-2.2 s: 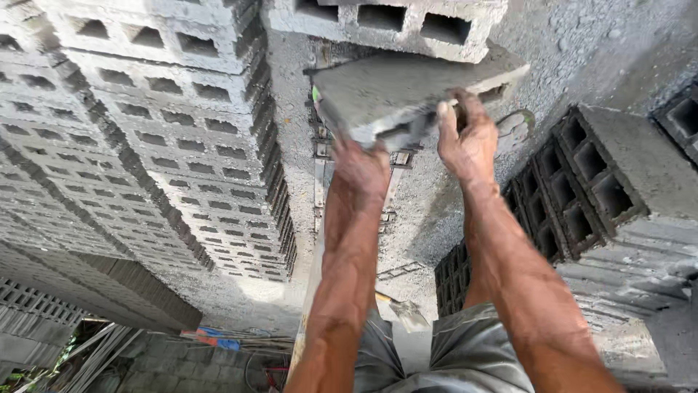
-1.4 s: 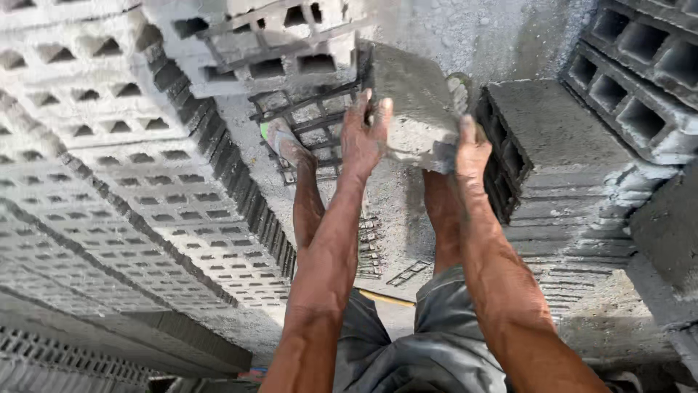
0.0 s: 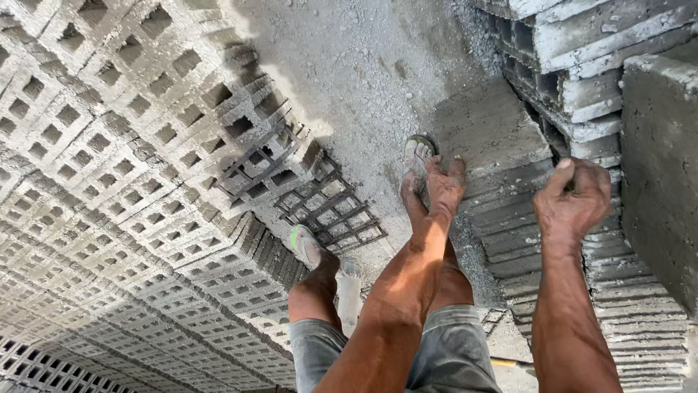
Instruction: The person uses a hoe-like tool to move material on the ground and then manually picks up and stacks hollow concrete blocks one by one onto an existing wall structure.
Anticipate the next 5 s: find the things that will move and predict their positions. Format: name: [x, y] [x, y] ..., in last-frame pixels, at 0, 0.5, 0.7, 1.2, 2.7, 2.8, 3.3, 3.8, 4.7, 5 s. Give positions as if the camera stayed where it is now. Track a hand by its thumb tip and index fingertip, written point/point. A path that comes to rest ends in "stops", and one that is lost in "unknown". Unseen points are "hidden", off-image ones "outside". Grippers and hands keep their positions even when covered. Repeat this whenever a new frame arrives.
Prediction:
hollow concrete block: [491, 136] [478, 116] stops
hollow concrete block: [260, 188] [260, 188] [260, 188] [260, 188] [247, 159] [253, 157] [242, 158] [252, 165] [327, 149] [336, 142]
ladder-shaped metal frame: [256, 158] [256, 158] [256, 158] [256, 158] [171, 201] [145, 223] [125, 235] [171, 150] [136, 192] [136, 192]
left hand: [460, 155]/[440, 153] [337, 196]/[328, 193] [270, 225]/[257, 227] [213, 191]/[216, 198] [215, 186]/[216, 180] [222, 183]/[225, 184] [220, 177]/[213, 186] [229, 193]/[227, 198] [347, 202]/[322, 189] [319, 192]/[311, 184]
right hand: [555, 155]/[549, 156] [495, 125]/[540, 110] [534, 124]/[574, 103] [307, 123]/[303, 102] [228, 191]/[224, 186] [210, 204]/[207, 199] [208, 201]/[202, 202] [216, 116]/[234, 117] [347, 126]/[366, 128] [365, 128]/[378, 123]

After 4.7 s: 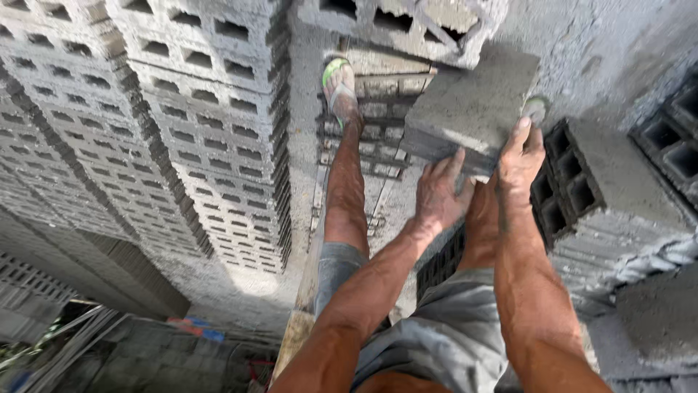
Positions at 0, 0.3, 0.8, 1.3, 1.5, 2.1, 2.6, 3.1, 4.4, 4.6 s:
hollow concrete block: [471, 109] [479, 109] [490, 107] [504, 108] [506, 106] [509, 104] [461, 104] [516, 122] [571, 118] [587, 132]
left hand: [465, 174]/[450, 145] [422, 139]/[415, 124] [443, 138]/[440, 128] [455, 135]/[455, 117] [454, 133]/[451, 126] [461, 121]/[461, 106] [441, 122]/[419, 105] [504, 146]/[487, 129] [620, 131]/[584, 123] [584, 145]/[564, 129]
right hand: [526, 111]/[519, 121] [538, 126]/[532, 125] [568, 119]/[547, 123] [580, 117]/[560, 122] [585, 114]/[564, 118] [586, 114]/[563, 117] [521, 133]/[522, 132] [605, 169]/[608, 164] [637, 188]/[647, 205] [650, 223]/[651, 227]

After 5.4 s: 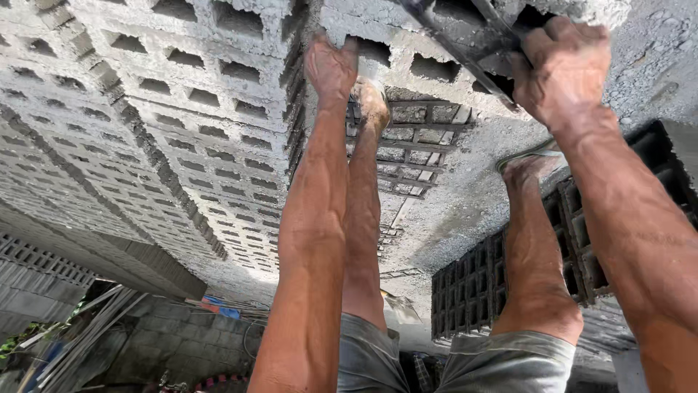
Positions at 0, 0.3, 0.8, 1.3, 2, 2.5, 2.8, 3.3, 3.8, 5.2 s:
hollow concrete block: [434, 68] [452, 83] [438, 97] [438, 97] [414, 103] [542, 177] [571, 211] [620, 222] [658, 221] [691, 279]
ladder-shaped metal frame: [469, 38] [420, 59] [416, 56] hidden hidden [587, 84] stops
left hand: [348, 48]/[342, 58] [378, 58]/[360, 52] [368, 70]/[345, 55] [380, 12]/[357, 22] [340, 81]/[322, 72] [467, 206]/[432, 179] [542, 284]/[520, 240] [552, 232]/[510, 192] [569, 212]/[546, 187] [453, 183]/[422, 163]
right hand: [520, 71]/[531, 61] [478, 118]/[477, 99] [478, 94]/[465, 76] [504, 23]/[495, 34] [487, 168]/[489, 156] [512, 209]/[526, 189] [607, 251]/[613, 228] [652, 253]/[659, 237] outside [555, 304]/[549, 297]

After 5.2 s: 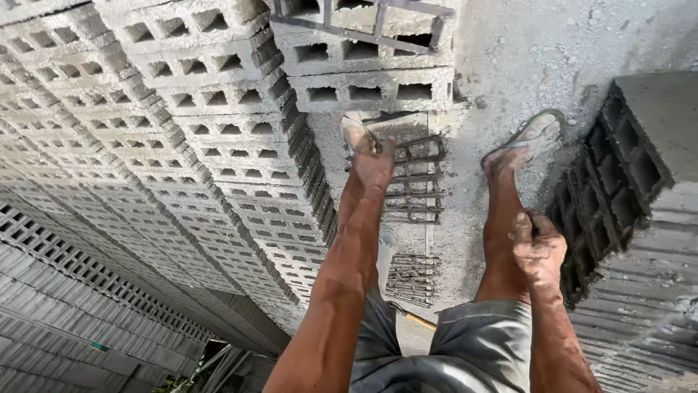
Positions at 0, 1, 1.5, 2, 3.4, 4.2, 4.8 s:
hollow concrete block: [365, 92] [429, 104] [478, 114] [518, 111] [663, 84] stops
ladder-shaped metal frame: [360, 20] [360, 20] [360, 20] [360, 20] [360, 20] [329, 40] [290, 55]
left hand: [396, 139]/[372, 133] [445, 168]/[397, 149] [415, 138]/[390, 123] [478, 139]/[451, 127] [371, 124]/[351, 122] [319, 86]/[296, 84] [327, 72]/[312, 73]
right hand: [521, 217]/[521, 215] [455, 116]/[468, 106] [544, 101]/[554, 101] [585, 139]/[609, 127] [532, 96]/[549, 79] [415, 37]/[417, 28] [370, 64]/[367, 59]

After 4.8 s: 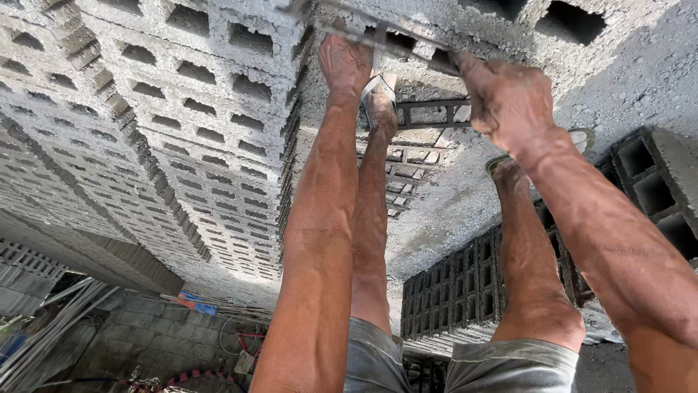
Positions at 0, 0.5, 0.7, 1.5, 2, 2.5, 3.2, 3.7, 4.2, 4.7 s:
hollow concrete block: [447, 57] [441, 74] [504, 105] [568, 187] [668, 200] outside [688, 206] stops
hollow concrete block: [496, 11] [496, 11] [496, 11] [496, 11] [496, 11] [496, 11] [496, 11] [420, 62] [582, 185] [642, 207]
ladder-shaped metal frame: [393, 38] [415, 18] [424, 10] outside stops
left hand: [372, 39]/[352, 32] [356, 65]/[343, 68] [435, 130]/[392, 98] [527, 207]/[501, 173] [644, 225]/[631, 196] outside/[683, 214] [499, 167]/[465, 142] [317, 50]/[305, 55] [548, 232]/[499, 192] [573, 239]/[552, 212]

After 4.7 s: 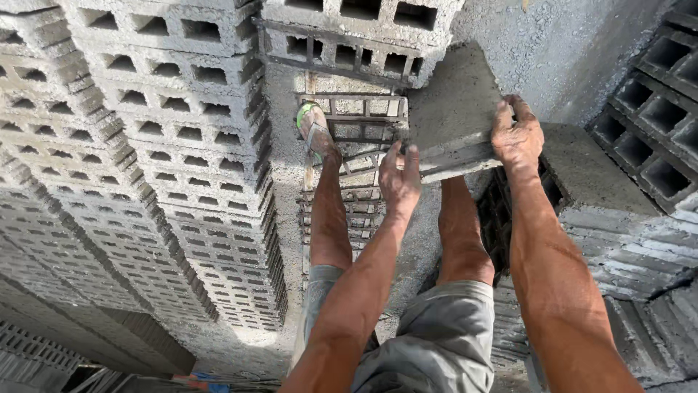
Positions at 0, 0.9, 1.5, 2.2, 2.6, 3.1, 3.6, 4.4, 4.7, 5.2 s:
hollow concrete block: [453, 111] [525, 139] [549, 147] [585, 146] stops
hollow concrete block: [347, 55] [347, 55] [347, 55] [347, 55] [347, 55] [361, 58] [359, 62] [364, 71] [382, 65] [465, 140]
ladder-shaped metal frame: [338, 55] [338, 55] [338, 55] [329, 55] [337, 80] [340, 41] [318, 51] [420, 24] stops
left hand: [419, 145]/[409, 137] [529, 150]/[506, 136] [580, 152]/[561, 148] [310, 99]/[296, 96] [295, 90]/[286, 77] [304, 66]/[298, 66] [303, 76]/[299, 83] [308, 92]/[298, 96] [345, 112]/[319, 106] [472, 198]/[445, 168]
right hand: [500, 89]/[510, 84] [628, 156]/[625, 157] [681, 183]/[681, 175] [394, 77]/[401, 55] [402, 100]/[396, 88] [370, 54]/[365, 49] [368, 68]/[362, 59] [434, 2]/[435, 17] [406, 69]/[420, 52] [515, 140]/[508, 138]

